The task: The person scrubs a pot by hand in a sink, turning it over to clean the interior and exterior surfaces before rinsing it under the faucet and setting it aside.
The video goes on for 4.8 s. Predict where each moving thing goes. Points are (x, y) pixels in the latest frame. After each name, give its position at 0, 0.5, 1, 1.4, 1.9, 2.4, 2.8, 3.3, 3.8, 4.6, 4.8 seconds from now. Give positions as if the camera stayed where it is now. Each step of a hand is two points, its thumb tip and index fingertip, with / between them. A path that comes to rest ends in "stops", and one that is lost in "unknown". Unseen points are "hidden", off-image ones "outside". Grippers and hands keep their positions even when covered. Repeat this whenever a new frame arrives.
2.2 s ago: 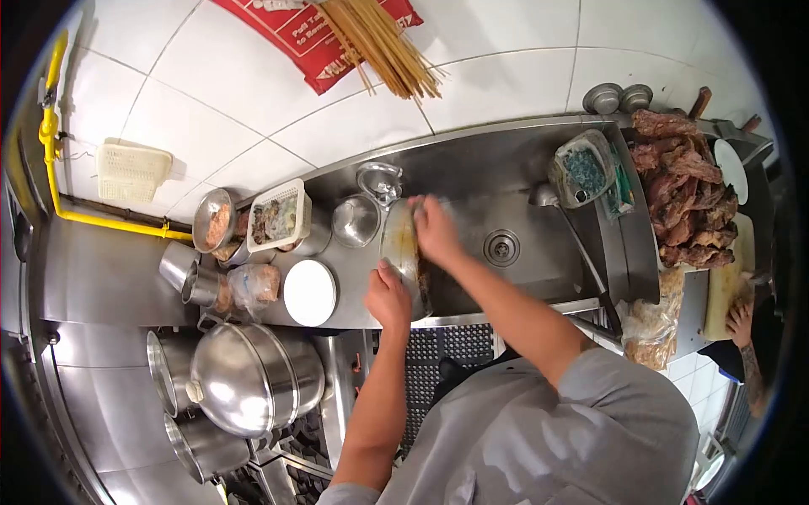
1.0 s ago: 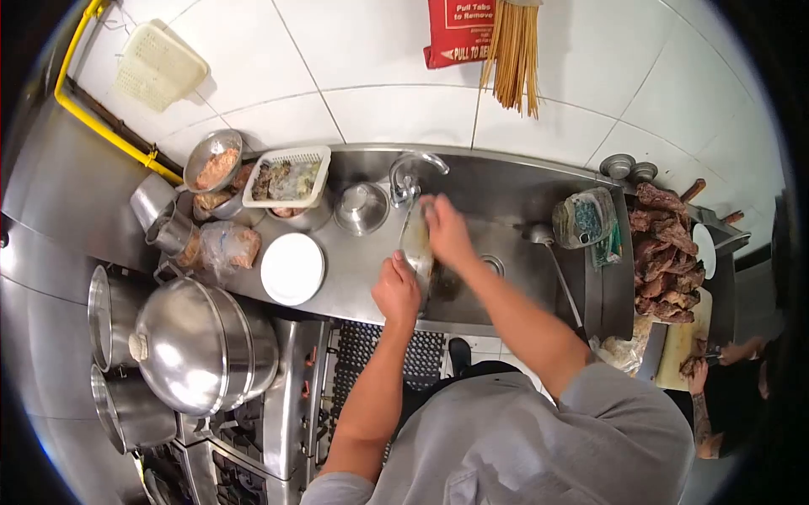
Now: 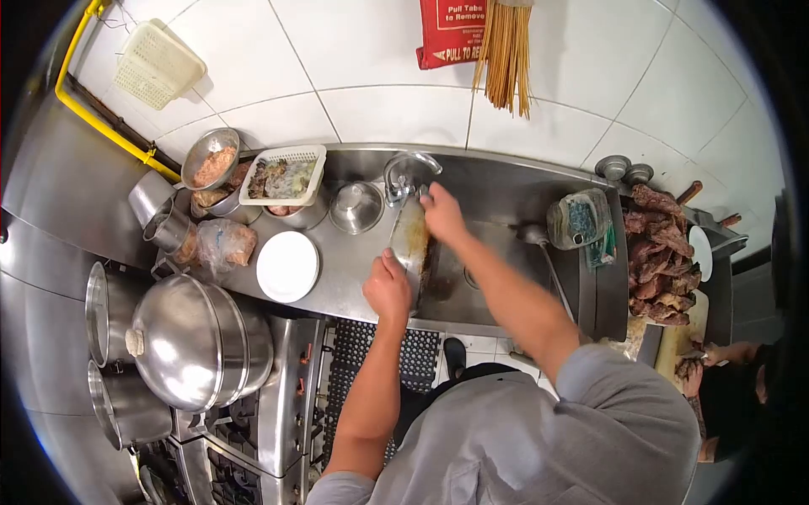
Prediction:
scorched metal pot: (410, 245) (405, 246) (419, 247) (424, 253) (426, 256) (417, 252) (409, 256) (416, 258) (407, 258) (406, 253) (411, 251)
small scouring pad: (425, 193) (419, 205) (443, 203) (584, 195) (588, 190) (591, 186) (594, 183) (423, 189) (407, 206) (413, 211) (421, 191)
left hand: (387, 252)/(391, 270) (384, 249)/(387, 265) (385, 248)/(384, 263) (397, 244)/(387, 268) (399, 245)/(391, 268) (395, 247)/(387, 271) (394, 253)/(387, 271) (399, 268)/(394, 286) (392, 270)/(391, 283) (393, 273)/(394, 288) (391, 274)/(394, 289)
right hand: (427, 202)/(426, 193) (422, 211)/(419, 199) (441, 204)/(447, 205) (583, 193)/(589, 193) (574, 216)/(574, 211) (565, 216)/(566, 217) (589, 193)/(596, 193) (418, 191)/(428, 191) (408, 212)/(410, 203) (413, 230)/(411, 214) (419, 193)/(429, 198)

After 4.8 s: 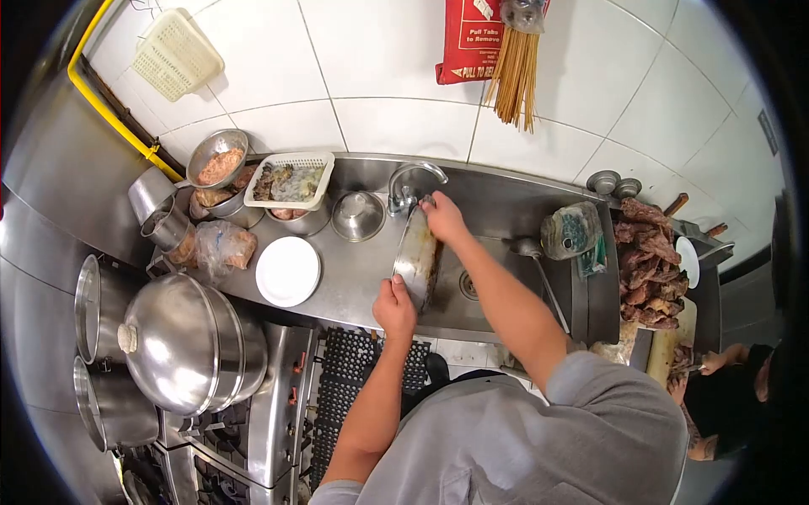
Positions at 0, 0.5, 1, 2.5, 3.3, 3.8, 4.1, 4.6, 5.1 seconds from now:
scorched metal pot: (417, 256) (409, 253) (406, 258) (413, 259) (411, 264) (399, 258) (401, 258) (403, 257) (397, 254)
small scouring pad: (426, 201) (420, 215) (413, 213) (450, 228) (411, 209) (408, 221) (406, 212) (403, 206) hidden
left hand: (397, 277)/(399, 293) (393, 272)/(394, 289) (391, 272)/(392, 289) (390, 272)/(392, 288) (390, 273)/(392, 289) (383, 272)/(386, 288) stops
right hand: (424, 202)/(433, 207) (420, 227)/(422, 217) (414, 218)/(417, 211) (454, 220)/(447, 220) (409, 206)/(417, 205) (410, 229)/(413, 229) (405, 211)/(411, 214) (402, 213)/(408, 212) (398, 241)/(394, 236)

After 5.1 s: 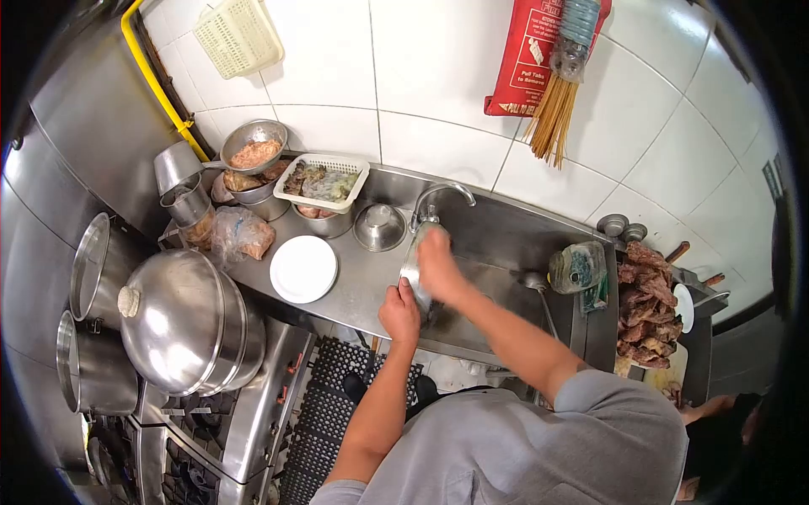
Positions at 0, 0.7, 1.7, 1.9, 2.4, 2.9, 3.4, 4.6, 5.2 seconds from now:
scorched metal pot: (420, 265) (432, 268) (427, 271) (425, 272) (428, 273) (437, 275) (430, 282) (429, 282) (440, 286)
small scouring pad: hidden hidden hidden (438, 234) (449, 218) (451, 221) (455, 232) (451, 219) (448, 242)
left hand: (403, 280)/(402, 297) (403, 283)/(406, 294) (406, 283)/(408, 295) (404, 282)/(405, 295) (430, 234)/(419, 238) (427, 229)/(414, 239) (424, 228)/(410, 238) (423, 229)/(412, 240) (447, 232)/(435, 235)
right hand: (423, 253)/(420, 248) (409, 263)/(413, 253) (442, 242)/(445, 240) (435, 250)/(437, 242) (448, 217)/(449, 221) (450, 219)/(451, 230) (459, 232)/(453, 247) (456, 219)/(456, 233) (455, 243)/(451, 237)

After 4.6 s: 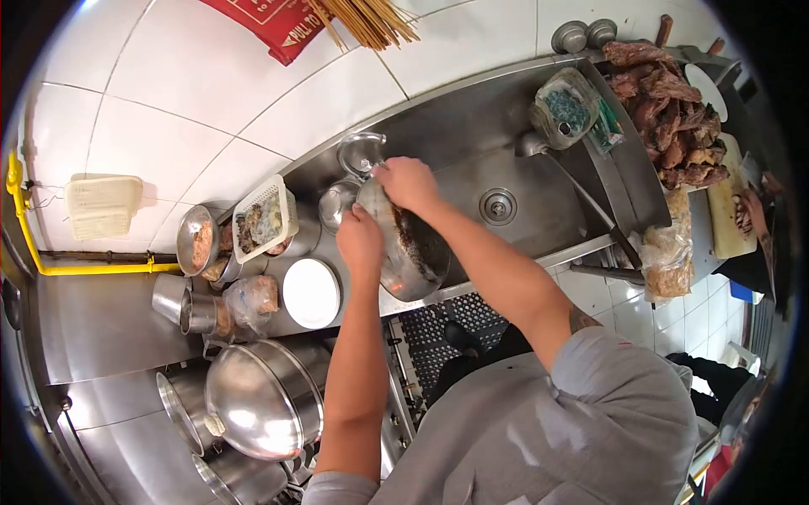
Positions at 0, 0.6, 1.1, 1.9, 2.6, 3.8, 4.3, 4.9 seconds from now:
scorched metal pot: (403, 245) (410, 249) (405, 253) (394, 234) (393, 232) (398, 248) stops
small scouring pad: (377, 169) (389, 198) (376, 189) (390, 233) (382, 230) (394, 200) (393, 209) (392, 197)
left hand: (357, 204)/(359, 217) (373, 196)/(370, 202) (381, 205)/(376, 206) (357, 201)/(360, 219) (358, 204)/(363, 220) (365, 211)/(371, 223) stops
right hand: (381, 165)/(394, 177) (396, 193)/(387, 190) (370, 187)/(391, 188) (388, 224)/(403, 230) (380, 230)/(393, 229) (392, 207)/(408, 211) (396, 221)/(405, 221) (392, 198)/(402, 198)

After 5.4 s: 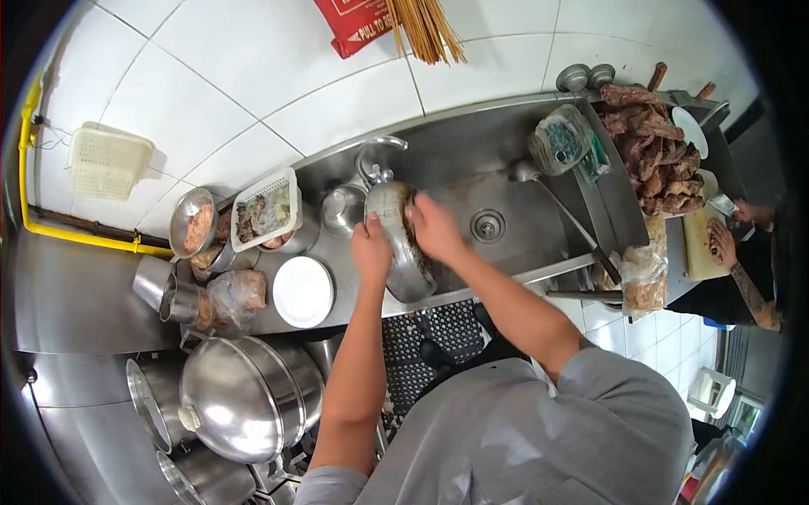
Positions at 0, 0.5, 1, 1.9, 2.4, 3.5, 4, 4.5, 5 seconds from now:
scorched metal pot: (399, 242) (408, 230) (413, 235) (416, 233) (423, 230) (416, 229) (416, 228) (420, 231) (423, 224)
small scouring pad: (410, 205) (410, 226) (409, 178) (447, 178) (415, 174) (407, 176) (411, 177) (396, 188) (401, 173)
left hand: (373, 212)/(375, 231) (383, 210)/(383, 231) (378, 211)/(380, 232) (375, 210)/(374, 228) (383, 206)/(379, 220) (376, 209)/(375, 224) (374, 212)/(376, 227) (384, 204)/(382, 221) (389, 204)/(387, 220)
right hand: (410, 210)/(418, 214) (410, 233)/(418, 233) (409, 180)/(418, 182) (447, 179)/(448, 182) (416, 177)/(411, 175) (411, 186)/(403, 183) (416, 176)/(408, 175) (400, 190)/(391, 185) (399, 177)/(392, 177)

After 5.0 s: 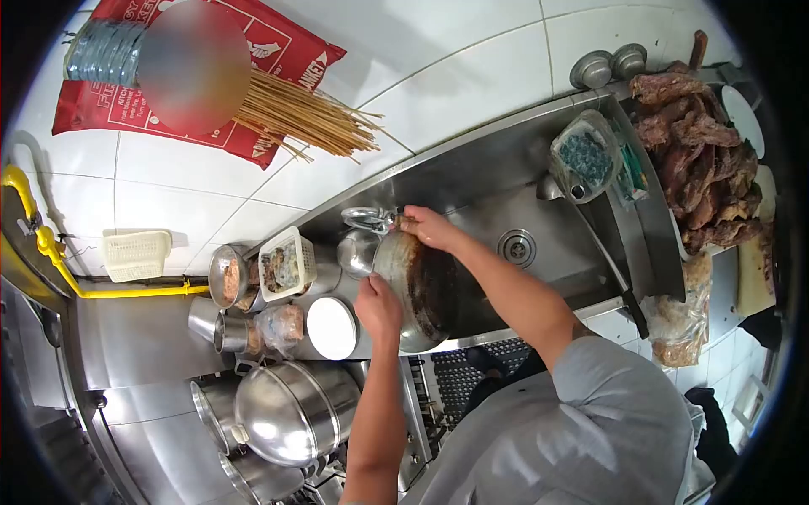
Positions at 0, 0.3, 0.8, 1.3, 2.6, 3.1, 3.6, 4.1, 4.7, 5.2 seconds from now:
small scouring pad: (401, 221) (412, 216) (396, 239) (413, 225) (402, 243) (400, 248) (398, 261) (413, 228) (516, 250) (434, 233)
right hand: (397, 227)/(392, 225) (407, 217)/(405, 223) (404, 240)/(398, 226) (414, 224)/(407, 223) (409, 259)/(400, 237) (407, 260)/(399, 240) (403, 275)/(395, 255) (413, 233)/(409, 231) (512, 252)/(514, 260) (430, 212)/(436, 227)

